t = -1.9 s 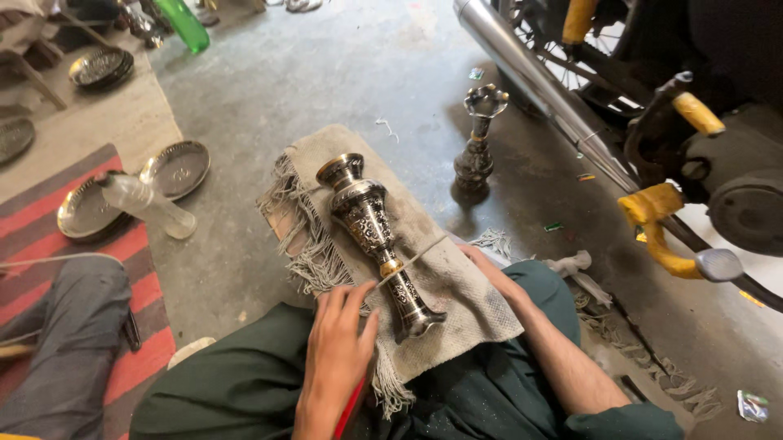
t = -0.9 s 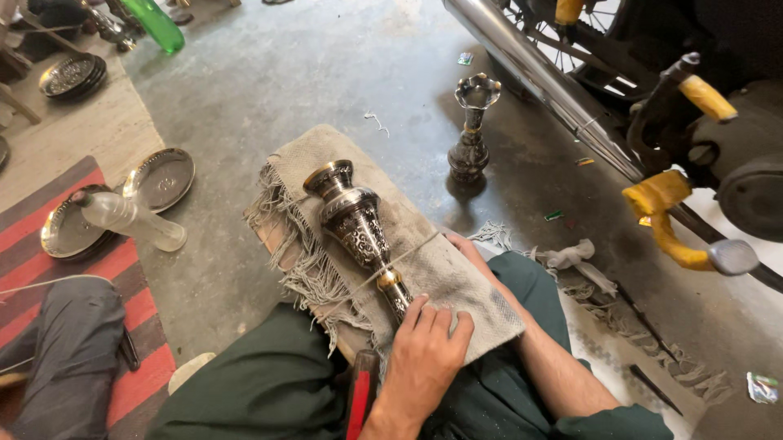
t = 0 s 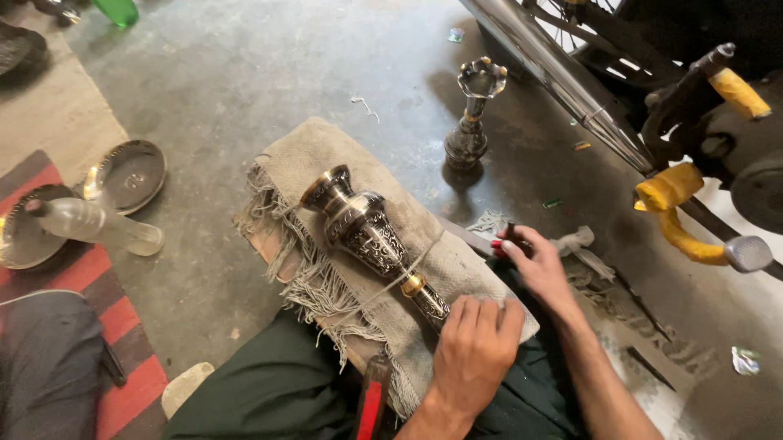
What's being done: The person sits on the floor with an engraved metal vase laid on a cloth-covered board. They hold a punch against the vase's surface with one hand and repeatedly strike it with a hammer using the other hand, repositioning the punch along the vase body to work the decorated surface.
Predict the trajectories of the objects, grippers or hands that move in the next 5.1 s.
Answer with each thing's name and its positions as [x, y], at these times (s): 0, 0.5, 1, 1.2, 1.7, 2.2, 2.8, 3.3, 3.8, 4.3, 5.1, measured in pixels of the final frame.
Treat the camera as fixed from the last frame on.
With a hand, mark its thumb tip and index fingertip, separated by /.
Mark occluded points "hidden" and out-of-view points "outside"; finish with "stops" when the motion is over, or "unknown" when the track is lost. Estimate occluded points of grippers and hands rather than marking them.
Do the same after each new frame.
wooden mallet with red stripe: [372, 401] [372, 401] [371, 419] [359, 416] [356, 343] [365, 309] [359, 306] [347, 299] [349, 308] [312, 308] [328, 301]
metal punch with red band: [504, 238] [540, 255] [441, 287] [427, 289] [425, 292] [429, 295] [427, 292] [424, 294] [426, 293] [418, 295] [417, 293]
left hand: [506, 319]/[504, 303] [524, 320]/[511, 305] [390, 420]/[363, 384] [390, 433]/[359, 400] [364, 365]/[338, 319] [352, 341]/[340, 282] [345, 329]/[338, 278] [344, 327]/[332, 271] [330, 344]/[325, 288] [351, 338]/[325, 301] [329, 323]/[319, 269]
right hand: [498, 237]/[494, 230] [541, 261]/[539, 240] [454, 304]/[439, 281] [439, 310]/[416, 285] [437, 317]/[416, 286] [437, 318]/[418, 288] [437, 316]/[424, 292] [437, 317]/[415, 289] [438, 313]/[412, 286] [434, 318]/[410, 287] [432, 316]/[411, 285]

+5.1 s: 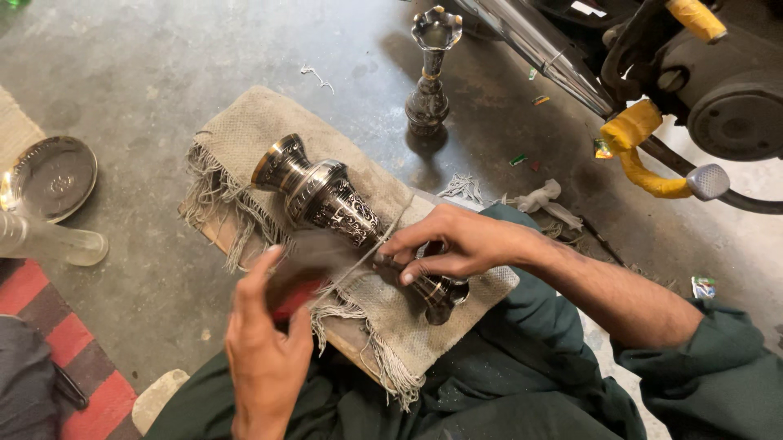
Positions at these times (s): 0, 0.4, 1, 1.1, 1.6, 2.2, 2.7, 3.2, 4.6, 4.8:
wooden mallet with red stripe: [297, 281] [260, 341] [315, 275] [321, 258] [330, 246] [326, 240] [325, 248] [320, 242] [326, 251] [321, 251]
metal punch with red band: [390, 260] [423, 225] [406, 248] [406, 245] [404, 245] [404, 246] [404, 247] [401, 248] stops
left hand: [301, 304]/[282, 247] [326, 342]/[288, 296] [316, 309]/[294, 253] [307, 296]/[295, 233] [307, 285]/[309, 214] [306, 278]/[305, 213] [302, 276]/[308, 209] [296, 270]/[302, 204] [309, 282]/[298, 213] [303, 282]/[301, 210]
right hand: [408, 282]/[383, 253] [420, 245]/[407, 225] [417, 265]/[401, 237] [415, 264]/[400, 233] [414, 264]/[405, 238] [413, 264]/[403, 239] [412, 264]/[397, 236] [409, 266]/[397, 241] [406, 269]/[391, 239] [406, 268]/[389, 236]

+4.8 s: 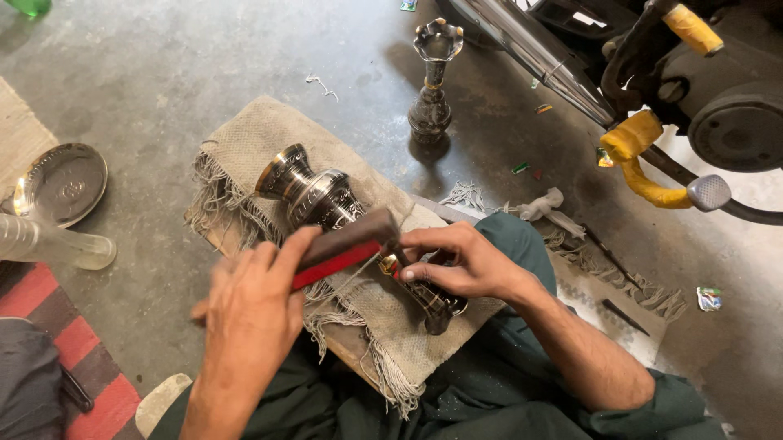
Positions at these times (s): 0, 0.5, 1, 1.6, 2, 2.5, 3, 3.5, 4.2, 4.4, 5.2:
wooden mallet with red stripe: [322, 259] [307, 255] [294, 268] [320, 280] [301, 302] [327, 262] [331, 268] [328, 266] [326, 259] [328, 259] [267, 319]
metal punch with red band: [399, 259] [399, 253] [393, 264] [404, 251] [401, 255] [402, 252] [402, 257] [400, 256] [398, 254] [398, 255] [426, 224]
left hand: [304, 290]/[303, 218] [281, 289]/[290, 226] [310, 306]/[281, 244] [305, 313]/[290, 255] [332, 328]/[306, 296] [312, 297]/[297, 236] [313, 296]/[299, 226] [301, 291]/[303, 228] [304, 284]/[301, 221] [297, 290]/[305, 227] [328, 329]/[299, 289]
right hand: [406, 277]/[390, 244] [405, 271]/[391, 242] [406, 282]/[390, 252] [413, 268]/[399, 241] [411, 271]/[398, 243] [414, 269]/[398, 244] [411, 268]/[396, 243] [410, 267]/[396, 245] [406, 269]/[397, 248] [406, 272]/[390, 244] [426, 236]/[414, 215]

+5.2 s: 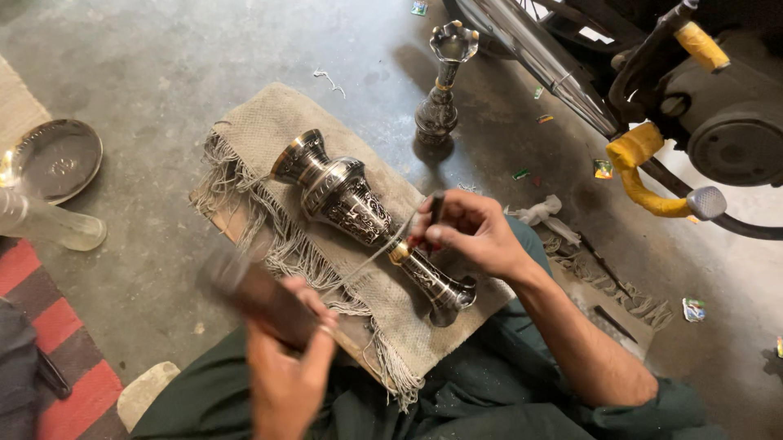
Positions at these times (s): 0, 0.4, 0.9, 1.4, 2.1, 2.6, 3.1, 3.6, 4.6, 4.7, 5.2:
wooden mallet with red stripe: [269, 306] [307, 298] [324, 265] [328, 262] [319, 256] [320, 254] [300, 266] [352, 358] [336, 377] [333, 390] [315, 295]
metal punch with red band: [432, 221] [397, 246] [399, 246] [399, 247] [398, 245] [401, 247] [405, 234] [462, 213] [399, 259] stops
left hand: [330, 320]/[303, 278] [327, 330]/[304, 297] [309, 307]/[291, 252] [307, 292]/[300, 225] [287, 281]/[299, 223] [298, 281]/[301, 212] [274, 300]/[279, 242] [369, 382]/[348, 346] [358, 402]/[326, 356] [347, 422]/[323, 376] [335, 332]/[305, 296]
right hand: [432, 232]/[421, 211] [409, 262]/[394, 234] [408, 265]/[394, 235] [410, 263]/[394, 236] [408, 261]/[396, 230] [408, 261]/[391, 233] [414, 246]/[400, 221] [462, 223]/[453, 199] [415, 281]/[392, 254] stops

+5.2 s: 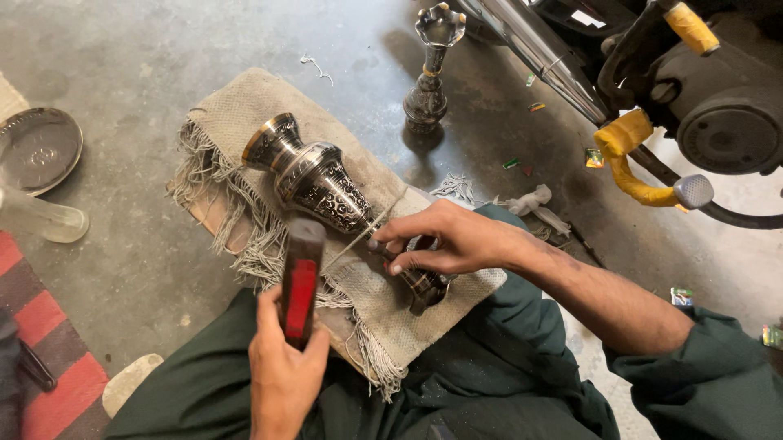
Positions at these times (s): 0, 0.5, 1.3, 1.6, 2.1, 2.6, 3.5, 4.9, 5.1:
wooden mallet with red stripe: [300, 286] [305, 259] [305, 257] [313, 260] [292, 256] [302, 255] [289, 261] [323, 231] [272, 212]
left hand: [320, 322]/[289, 287] [306, 293]/[290, 234] [293, 286]/[285, 222] [293, 290]/[277, 221] [279, 295]/[273, 229] [272, 301]/[270, 234] [292, 298]/[261, 241] [297, 267]/[279, 196] [297, 268]/[279, 197]

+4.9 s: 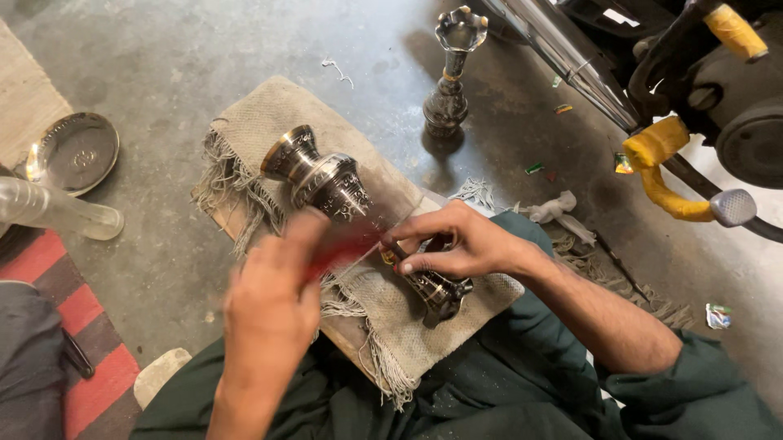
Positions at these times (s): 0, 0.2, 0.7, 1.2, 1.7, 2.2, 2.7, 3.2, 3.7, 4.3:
wooden mallet with red stripe: [336, 244] [287, 227] [323, 239] [336, 242] [326, 240] [255, 310] [309, 338] [331, 377] [331, 377] [334, 353]
metal punch with red band: [395, 249] [394, 246] [394, 246] [397, 252] [395, 252] [392, 242] [433, 214] [435, 200] [401, 230] [381, 258]
left hand: [313, 275]/[296, 206] [313, 277]/[296, 208] [312, 276]/[294, 207] [301, 274]/[314, 206] [293, 271]/[295, 200] [328, 319]/[295, 283] [332, 372]/[309, 348] [482, 304]/[485, 276] [482, 308]/[487, 289] [354, 375]/[335, 354]
right hand: [408, 272]/[391, 244] [407, 272]/[390, 245] [407, 271]/[388, 244] [406, 272]/[391, 250] [406, 271]/[388, 250] [403, 265]/[381, 241] [434, 230]/[420, 211] [437, 208]/[425, 185] [415, 239]/[395, 216] [398, 280]/[373, 254]

